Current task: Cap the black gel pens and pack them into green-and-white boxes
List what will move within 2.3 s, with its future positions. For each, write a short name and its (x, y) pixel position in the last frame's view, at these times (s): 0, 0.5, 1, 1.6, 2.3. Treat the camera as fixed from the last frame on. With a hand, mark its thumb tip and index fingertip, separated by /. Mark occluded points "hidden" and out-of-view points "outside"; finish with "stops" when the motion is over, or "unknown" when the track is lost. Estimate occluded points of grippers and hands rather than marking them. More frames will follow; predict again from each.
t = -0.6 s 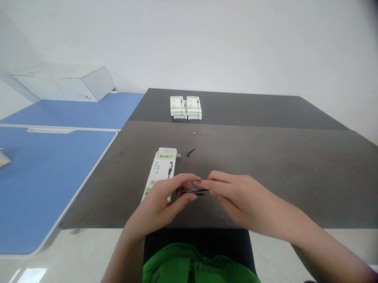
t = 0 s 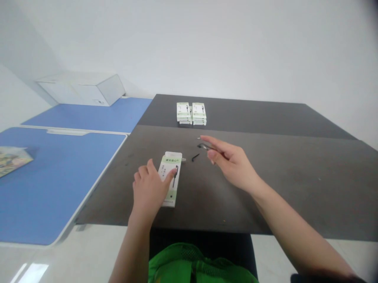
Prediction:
open green-and-white pen box: (169, 179) (179, 177) (180, 171) (178, 182) (156, 177)
single black gel pen: (215, 151) (191, 136) (192, 133) (183, 149) hidden
clear and black pen cap: (204, 147) (194, 118) (200, 114) (187, 124) hidden
left hand: (173, 169)/(154, 162) (185, 181)/(167, 168) (186, 183)/(166, 166) (192, 188)/(163, 169) (168, 176)/(148, 167)
right hand: (206, 152)/(199, 147) (188, 116)/(190, 120) (192, 115)/(194, 119) (176, 134)/(178, 133) unknown

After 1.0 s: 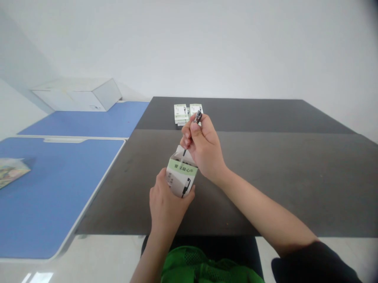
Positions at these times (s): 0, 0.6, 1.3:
open green-and-white pen box: (181, 175) (179, 187) (156, 183)
single black gel pen: (191, 137) (181, 157) hidden
clear and black pen cap: (198, 117) (185, 130) hidden
left hand: (187, 186)/(166, 170) (193, 192)/(163, 175) (168, 181)/(148, 172)
right hand: (190, 118)/(192, 122) (174, 141)/(176, 139) unknown

